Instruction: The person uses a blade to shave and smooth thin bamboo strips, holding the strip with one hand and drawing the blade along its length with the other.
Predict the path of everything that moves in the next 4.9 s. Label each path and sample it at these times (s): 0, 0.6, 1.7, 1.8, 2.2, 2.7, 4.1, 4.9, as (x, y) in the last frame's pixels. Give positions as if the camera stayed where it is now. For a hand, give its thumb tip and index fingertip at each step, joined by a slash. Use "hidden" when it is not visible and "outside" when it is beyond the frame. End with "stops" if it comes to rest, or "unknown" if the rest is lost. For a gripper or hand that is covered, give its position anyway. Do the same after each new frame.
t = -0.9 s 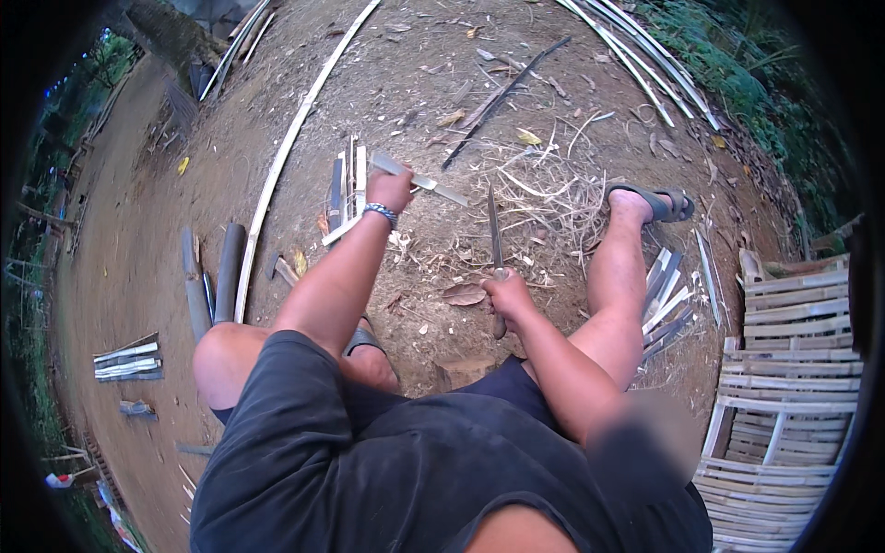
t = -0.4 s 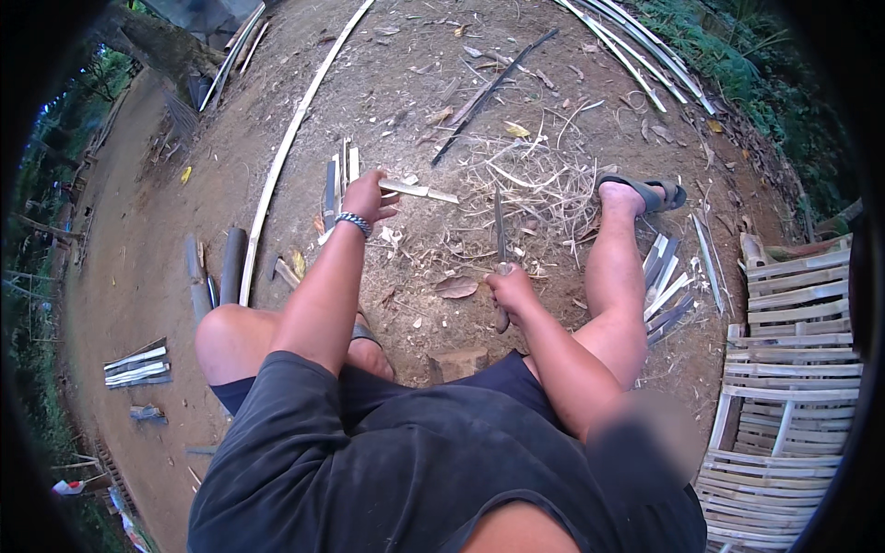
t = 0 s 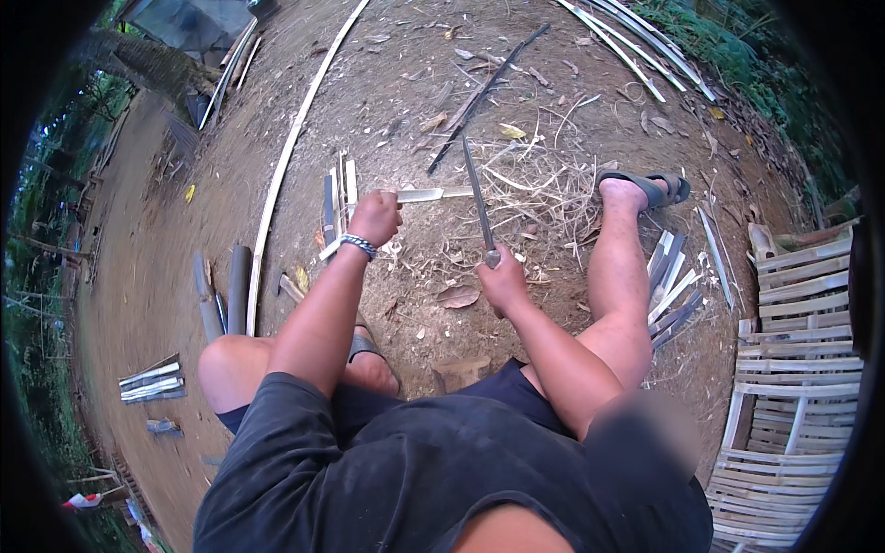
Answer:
long metal machete: (483, 221) (429, 193) (422, 179) (449, 190) (422, 186) (466, 197) (413, 200) (396, 199)
short thin bamboo strip: (422, 195) (427, 199) (439, 191) (438, 189) (439, 189) (440, 192) (425, 199) (431, 200)
left hand: (393, 196)/(394, 210) (419, 199)/(405, 212) (429, 193)/(415, 205) (428, 193)/(414, 205) (422, 190)/(411, 202) (427, 191)/(418, 200) (391, 207)/(385, 226) (403, 215)/(397, 238)
right hand: (476, 264)/(486, 246) (444, 250)/(451, 242) (455, 243)/(455, 231) (457, 244)/(458, 235) (458, 240)/(456, 229) (474, 240)/(471, 234) (455, 248)/(453, 241) (451, 253)/(440, 245)

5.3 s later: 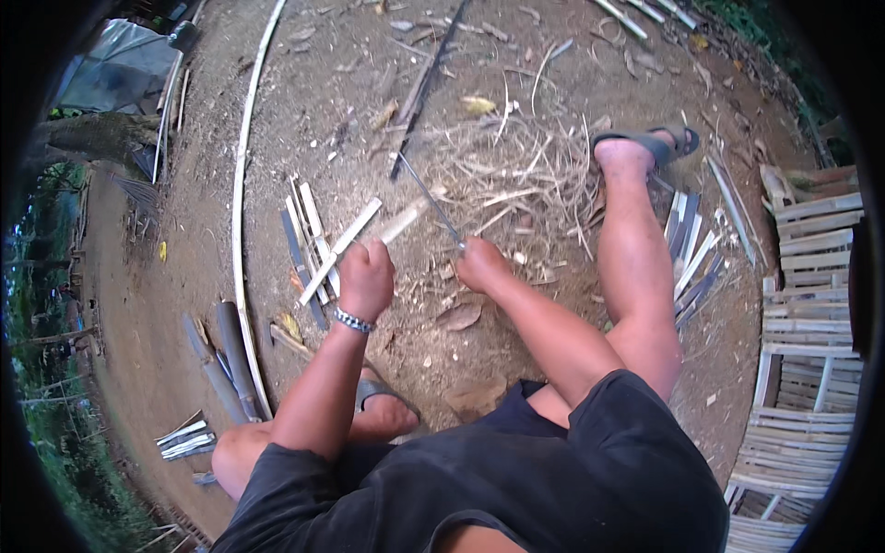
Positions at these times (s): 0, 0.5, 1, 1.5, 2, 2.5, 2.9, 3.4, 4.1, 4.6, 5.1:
long metal machete: (437, 210) (465, 227) (428, 227) (457, 217) (409, 216) (446, 234) (456, 222) (394, 218) (369, 230) (359, 230) (443, 216)
short thin bamboo strip: (396, 225) (393, 217) (389, 227) (384, 233) (379, 245) (385, 240) (386, 239) (385, 245) (377, 250) stops
left hand: (373, 242)/(376, 265) (357, 233)/(358, 254) (348, 248)/(359, 269) (346, 251)/(337, 262) (358, 257)/(350, 267) (358, 257)/(350, 267) (357, 259)/(344, 264) (361, 265)/(344, 269) (355, 271)/(340, 276) (356, 255)/(338, 263) (352, 259)/(336, 264)
right hand: (462, 263)/(462, 248) (482, 270)/(486, 266) (472, 273)/(469, 257) (477, 269)/(479, 260) (451, 271)/(448, 256) (474, 273)/(474, 263) (479, 270)/(481, 262) (434, 280)/(428, 267) (426, 288)/(419, 279) (436, 281)/(425, 266) (468, 267)/(465, 253)

